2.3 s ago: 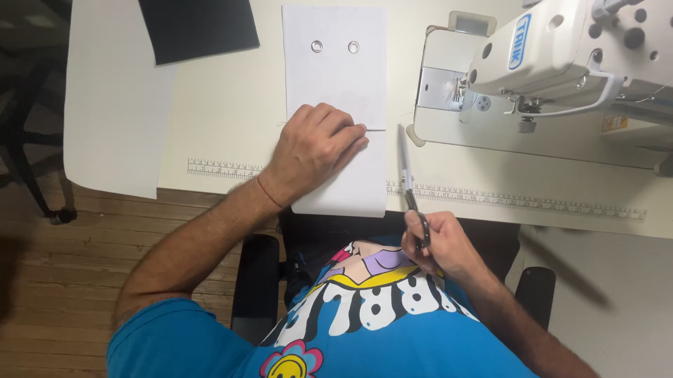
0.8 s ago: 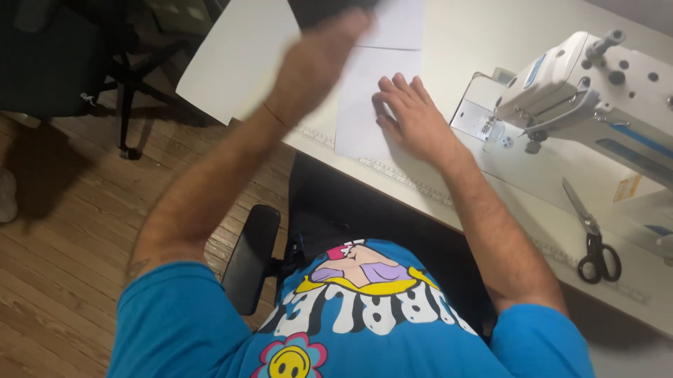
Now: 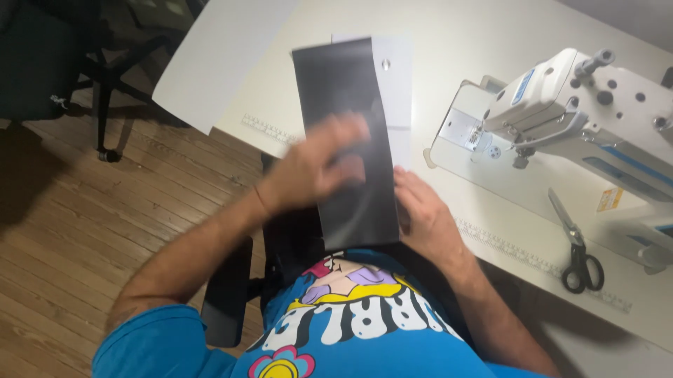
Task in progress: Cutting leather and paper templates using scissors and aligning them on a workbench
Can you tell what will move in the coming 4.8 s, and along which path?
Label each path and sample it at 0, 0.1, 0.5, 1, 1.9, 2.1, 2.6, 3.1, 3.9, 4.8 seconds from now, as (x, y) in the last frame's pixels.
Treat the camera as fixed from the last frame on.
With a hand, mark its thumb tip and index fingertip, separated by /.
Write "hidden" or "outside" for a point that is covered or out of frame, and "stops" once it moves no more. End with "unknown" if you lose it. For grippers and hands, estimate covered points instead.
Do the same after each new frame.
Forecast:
black leather rectangle: (345, 145) (351, 153) (352, 137) (366, 165) (361, 177) (363, 184) (377, 182) (388, 188) stops
white panel with two eyelets: (397, 131) (399, 139) (403, 126) (416, 189) (414, 212) (414, 207) (404, 114) (454, 156) (404, 131) (406, 130)
left hand: (365, 171)/(368, 132) (333, 92)/(330, 55) (365, 65)/(358, 57) (370, 105)/(363, 99) (353, 144)/(341, 110) (355, 142)/(359, 124) (398, 130)/(370, 116) (375, 134)/(375, 124) (362, 130)/(369, 133) (352, 142)/(360, 147)
right hand: (391, 212)/(385, 189) (386, 226)/(383, 198) (383, 169)/(389, 148) (398, 130)/(423, 96) (385, 151)/(407, 120) (384, 151)/(420, 110) (398, 150)/(391, 151) (434, 144)/(419, 153) (442, 151)/(422, 156) (449, 158)/(430, 165)

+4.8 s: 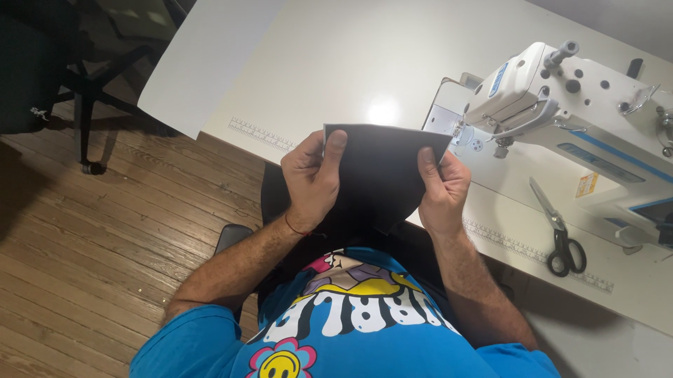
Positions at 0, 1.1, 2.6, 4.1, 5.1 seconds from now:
white panel with two eyelets: (389, 126) (395, 44) (353, 126) (355, 120) (361, 118)
left hand: (337, 140)/(346, 144) (332, 49)/(350, 35) (389, 187)/(392, 165) (435, 173)/(448, 143) (435, 178)/(454, 142)
right hand: (432, 151)/(415, 159) (387, 164)/(388, 161) (402, 227)/(429, 173) (408, 223)/(436, 164) (594, 236)/(623, 226)

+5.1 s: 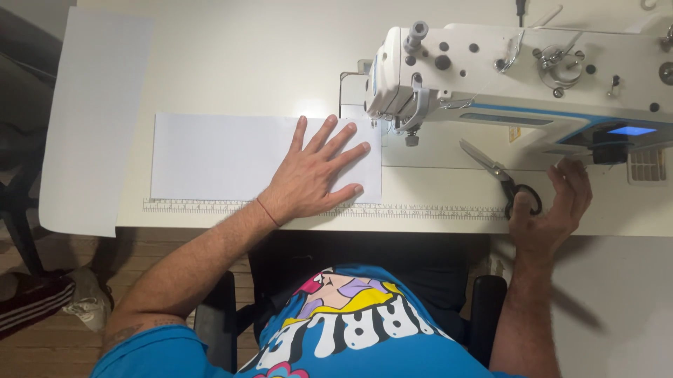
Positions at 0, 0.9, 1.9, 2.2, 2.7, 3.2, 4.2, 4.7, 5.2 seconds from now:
white panel with two eyelets: (266, 159) (268, 153) (270, 143) (270, 140) (270, 142) (268, 140) (271, 125) (274, 116) (275, 112)
left hand: (361, 189)/(368, 144) (360, 186)/(368, 143) (363, 175)/(367, 124) (364, 171)/(366, 120) (362, 178)/(366, 128) (363, 175)/(367, 124) (366, 155)/(367, 104) (366, 144)/(367, 94) (366, 144)/(367, 95)
right hand: (526, 190)/(550, 169) (536, 179)/(524, 187) (532, 186)/(547, 178) (536, 185)/(533, 187) (540, 182)/(530, 190) (533, 184)/(541, 181) (534, 184)/(540, 182) (535, 184)/(541, 181) (539, 182)/(534, 188)

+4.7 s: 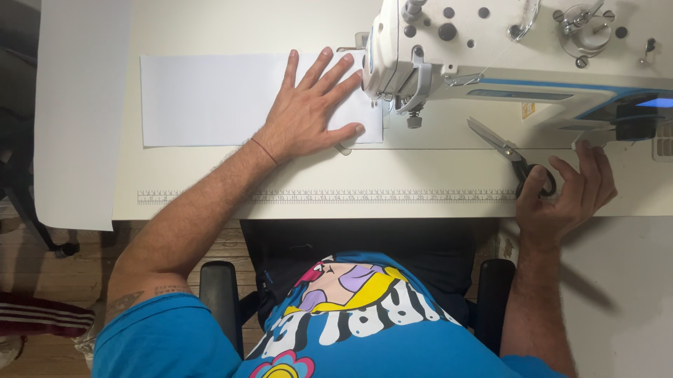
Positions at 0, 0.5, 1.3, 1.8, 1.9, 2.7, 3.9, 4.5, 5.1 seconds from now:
white panel with two eyelets: (262, 100) (262, 96) (263, 88) (262, 77) (262, 73) (262, 63) (262, 61) (261, 65) (262, 68)
left hand: (362, 127)/(362, 72) (362, 127)/(362, 73) (363, 118)/(363, 62) (363, 106)/(364, 49) (363, 104)/(365, 46) (362, 89)/(364, 33) (362, 85)/(363, 29) (364, 91)/(364, 33) (362, 98)/(364, 40)
right hand: (544, 165)/(551, 162) (550, 162)/(543, 168) (547, 164)/(549, 162) (550, 163)/(550, 162) (550, 164)/(550, 161) (553, 164)/(545, 174) (555, 164)/(549, 164) (554, 161)/(544, 181) (554, 166)/(551, 175)

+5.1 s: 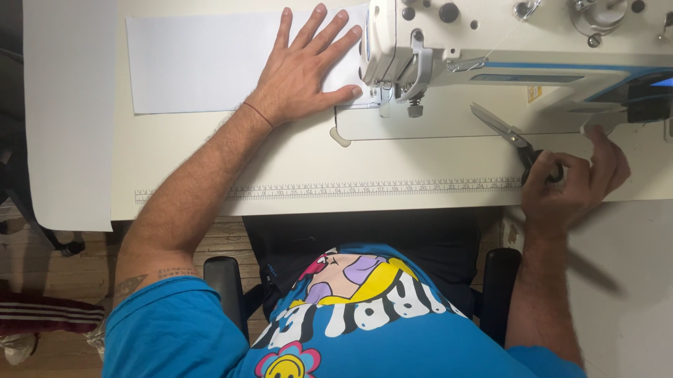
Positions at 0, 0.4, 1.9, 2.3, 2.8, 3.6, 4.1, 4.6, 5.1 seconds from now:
black-handled scissors: (523, 144) (518, 147) (383, 187) (363, 166) (355, 175) (391, 192) (380, 186) (368, 164) (376, 168)
white panel with two eyelets: (253, 61) (250, 65) (200, 166) (212, 164) (211, 157) stops
left hand: (359, 89)/(359, 27) (358, 85)/(352, 23) (259, 147)/(235, 94) (258, 159)/(224, 100) (257, 162)/(222, 94) (324, 128)/(317, 126) (306, 113)/(308, 104) (308, 117)/(304, 106) (216, 67)/(189, 53)
right hand: (560, 154)/(556, 163) (546, 161)/(548, 168) (396, 216)/(394, 237) (368, 178)/(371, 214) (350, 189)/(368, 224) (397, 224)/(396, 243) (382, 231)/(413, 226) (374, 207)/(406, 201) (384, 208)/(406, 207)

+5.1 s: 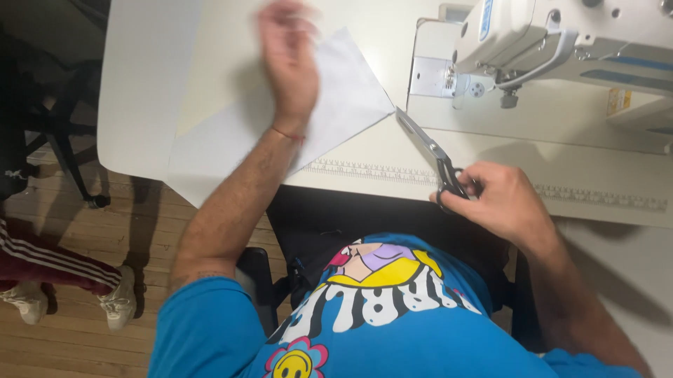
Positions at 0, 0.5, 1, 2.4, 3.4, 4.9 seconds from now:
black-handled scissors: (440, 156) (429, 147) (368, 99) (448, 131) (468, 176) (469, 187)
black leather rectangle: hidden hidden hidden hidden (308, 122) (312, 106)
white panel with two eyelets: (282, 121) (282, 121) (282, 121) (269, 124) (179, 214) (267, 144)
left hand: (301, 31)/(281, 12) (332, 33)/outside (315, 21)/(307, 3) (378, 101)/(373, 80) (230, 102)/(232, 87) (415, 141)/(419, 138)
right hand: (442, 197)/(465, 200) (430, 192)/(450, 192) (398, 111)/(382, 158) (451, 169)/(445, 188) (460, 225)/(460, 221) (478, 230)/(500, 219)

